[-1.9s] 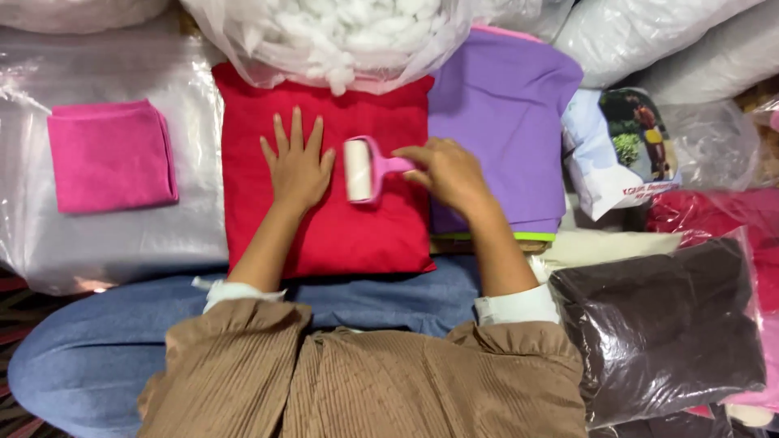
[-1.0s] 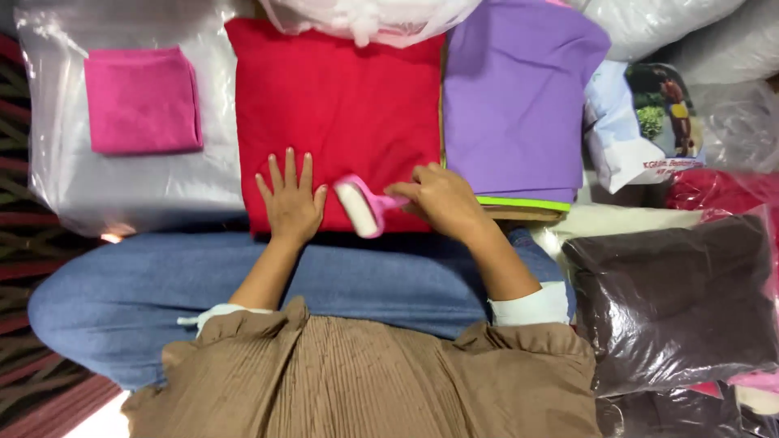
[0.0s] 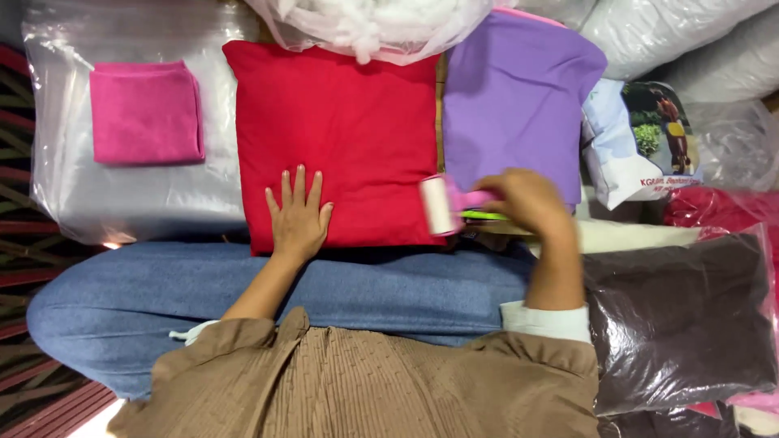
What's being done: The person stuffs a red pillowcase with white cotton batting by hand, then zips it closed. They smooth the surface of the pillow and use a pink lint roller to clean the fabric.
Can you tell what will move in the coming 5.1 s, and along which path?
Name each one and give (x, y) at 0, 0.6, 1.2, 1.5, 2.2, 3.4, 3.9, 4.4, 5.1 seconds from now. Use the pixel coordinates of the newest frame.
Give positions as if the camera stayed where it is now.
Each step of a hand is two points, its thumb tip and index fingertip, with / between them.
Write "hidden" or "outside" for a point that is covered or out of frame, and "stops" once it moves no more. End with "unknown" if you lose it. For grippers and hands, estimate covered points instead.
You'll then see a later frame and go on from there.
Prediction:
red pillow: (341, 147) (359, 156) (367, 132) (355, 142) (347, 139) (337, 147) (337, 147) (338, 124) (418, 187)
pink lint roller: (454, 202) (413, 149) (454, 115) (406, 111) (476, 92) (447, 178) (482, 153) (503, 106) (503, 106)
left hand: (330, 204)/(319, 174) (362, 188)/(355, 151) (327, 125)/(303, 92) (338, 116)/(310, 80) (303, 90)/(269, 63) (308, 183)/(292, 154) (338, 194)/(328, 170) (424, 123)/(437, 117) (407, 118)/(398, 130)
right hand: (479, 213)/(473, 196) (448, 162)/(443, 139) (474, 133)/(471, 108) (431, 126)/(422, 97) (493, 110)/(493, 83) (464, 190)/(462, 172) (510, 179)/(512, 156) (418, 184)/(444, 176) (567, 248)/(575, 231)

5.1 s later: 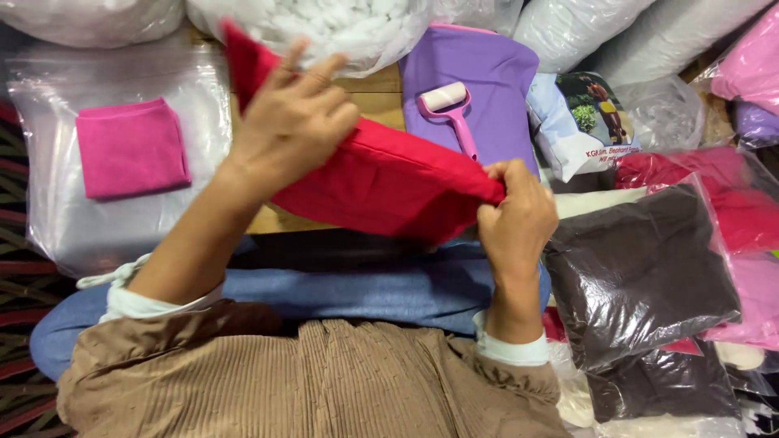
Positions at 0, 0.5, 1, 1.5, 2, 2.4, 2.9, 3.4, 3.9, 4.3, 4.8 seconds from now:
red pillow: (365, 164) (292, 163) (297, 145) stops
pink lint roller: (453, 113) (453, 113) (453, 113) (437, 120) (334, 134) (375, 154) (347, 200) (338, 204) (331, 151) (319, 135) (305, 150)
left hand: (343, 105)/(338, 114) (187, 88)/(191, 78) (281, 176)/(267, 147) (288, 178)/(271, 150) (269, 155)/(255, 134) (283, 173)/(268, 147) (285, 190)/(268, 162) (291, 182)/(271, 155) (267, 154)/(250, 132) (274, 139)/(263, 115) (253, 158)/(241, 136)
right hand: (491, 195)/(491, 176) (446, 109)/(441, 90) (320, 176)/(327, 146) (416, 148)/(437, 130) (364, 144)/(365, 125) (397, 161)/(397, 144) (383, 201)/(377, 185) (376, 197)/(369, 181) (359, 149)/(356, 134) (356, 133)/(350, 113) (333, 150)/(328, 133)

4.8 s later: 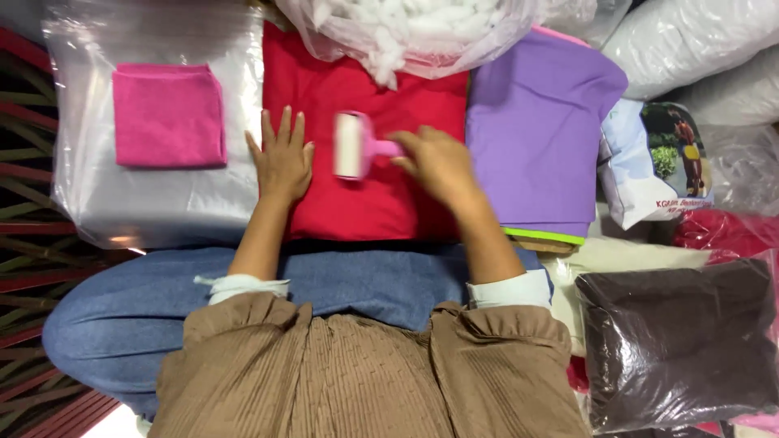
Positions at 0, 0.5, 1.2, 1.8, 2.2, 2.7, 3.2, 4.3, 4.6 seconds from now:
pink lint roller: (366, 146) (371, 155) (364, 212) (465, 168) (445, 133) (507, 119) (526, 146) (508, 147) (508, 147)
plastic bag of white cotton batting: (405, 28) (405, 28) (405, 28) (405, 28) (405, 28) (405, 28) (405, 28) (403, 22) (401, 7)
left hand: (309, 144)/(300, 117) (287, 171)/(281, 145) (324, 180)/(311, 148) (342, 176)/(323, 145) (328, 148)/(305, 120) (332, 125)/(307, 97) (355, 171)/(342, 138) (346, 79)/(336, 49) (308, 147)/(272, 123)
right hand: (403, 160)/(401, 138) (405, 162)/(406, 144) (409, 220)/(402, 200) (490, 180)/(492, 163) (467, 152)/(470, 137) (514, 139)/(520, 124) (543, 173)/(547, 154) (436, 73)/(445, 50) (421, 168)/(447, 142)

